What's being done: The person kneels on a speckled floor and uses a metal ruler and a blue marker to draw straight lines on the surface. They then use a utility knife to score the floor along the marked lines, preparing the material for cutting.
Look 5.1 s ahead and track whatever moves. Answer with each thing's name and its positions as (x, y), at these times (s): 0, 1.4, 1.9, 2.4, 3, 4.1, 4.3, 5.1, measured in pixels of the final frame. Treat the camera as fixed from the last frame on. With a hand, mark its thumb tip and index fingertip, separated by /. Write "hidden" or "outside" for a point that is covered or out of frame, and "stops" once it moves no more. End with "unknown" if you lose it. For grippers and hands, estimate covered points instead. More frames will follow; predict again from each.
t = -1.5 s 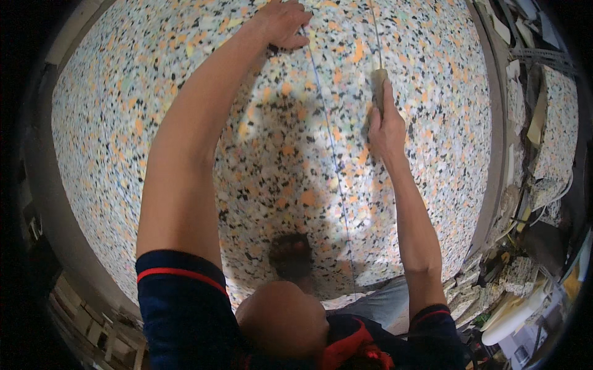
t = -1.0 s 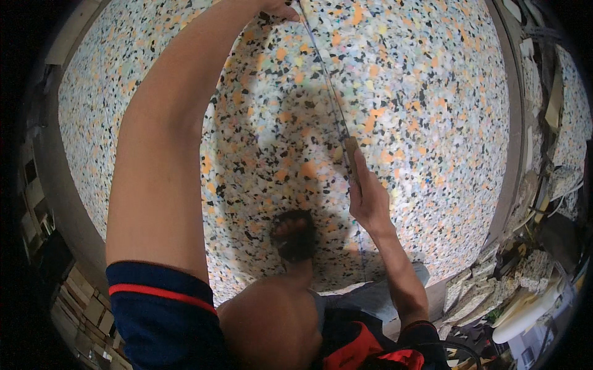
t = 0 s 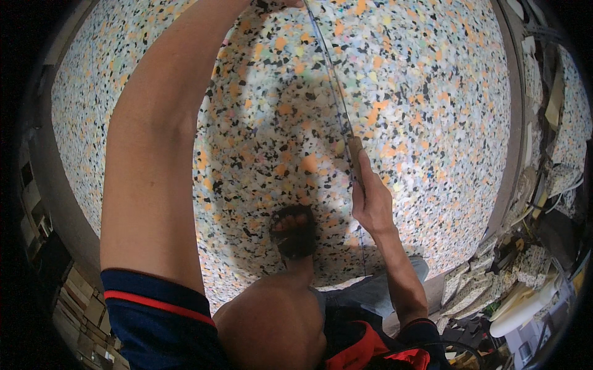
long knife with wooden handle: (352, 131) (340, 91) (335, 75) (384, 85) (392, 87) (397, 87) (390, 89) (349, 134)
left hand: (298, 5)/outside (297, 5)/outside (293, 1)/outside (299, 12)/(303, 3) (299, 23)/(297, 18) (298, 5)/outside outside (294, 4)/outside
right hand: (358, 185)/(365, 152) (350, 142)/(349, 103) (349, 129)/(349, 84) (371, 136)/(392, 104) (374, 131)/(398, 105) (375, 130)/(398, 108) (371, 137)/(393, 110) (357, 185)/(364, 154)

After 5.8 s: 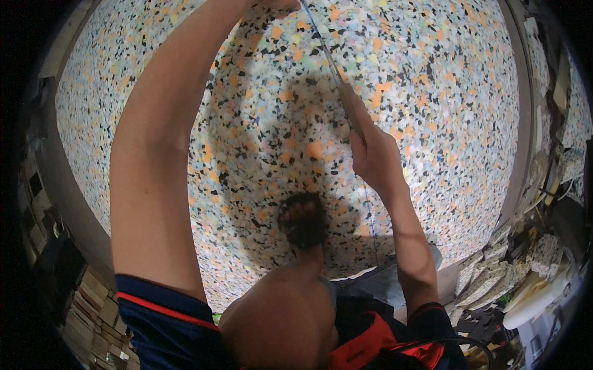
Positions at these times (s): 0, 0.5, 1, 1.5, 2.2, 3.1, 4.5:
long knife with wooden handle: (342, 80) (346, 91) (349, 109) (352, 119) (347, 114) (356, 150) (365, 208)
left hand: (288, 4)/outside (294, 8)/outside (308, 25)/(298, 1) (306, 28)/(299, 2) (315, 57)/(303, 25) (319, 86)/(320, 49) (321, 112)/(325, 71)
right hand: (355, 132)/(355, 92) (354, 141)/(358, 104) (356, 157)/(363, 122) (360, 165)/(364, 132) (354, 164)/(358, 133) (361, 192)/(366, 166) (371, 242)/(373, 222)

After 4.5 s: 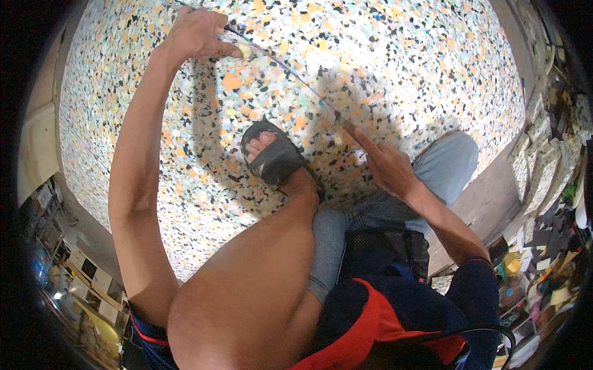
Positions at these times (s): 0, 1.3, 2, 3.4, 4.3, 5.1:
long knife with wooden handle: (342, 119) (436, 131) (390, 35) (396, 147) (339, 113) (372, 147)
left hand: (231, 54)/(217, 25) (285, 76)/(275, 53) (275, 73)/(261, 57) (275, 68)/(254, 52) (280, 71)/(252, 55) (280, 74)/(255, 50)
right hand: (372, 156)/(357, 129) (455, 172)/(456, 139) (398, 77)/(404, 58) (410, 180)/(411, 160) (367, 141)/(354, 121) (390, 170)/(385, 152)

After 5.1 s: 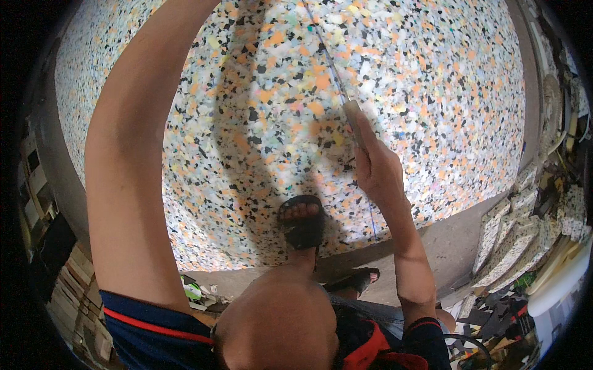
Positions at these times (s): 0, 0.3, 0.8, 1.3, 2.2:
long knife with wooden handle: (347, 98) (342, 87) (347, 111) (352, 123) (355, 136)
left hand: outside outside (301, 25)/outside (311, 43)/(298, 16) (318, 78)/(307, 40)
right hand: (358, 142)/(361, 105) (352, 133)/(354, 97) (357, 158)/(359, 124) (358, 166)/(363, 134) (365, 177)/(366, 152)

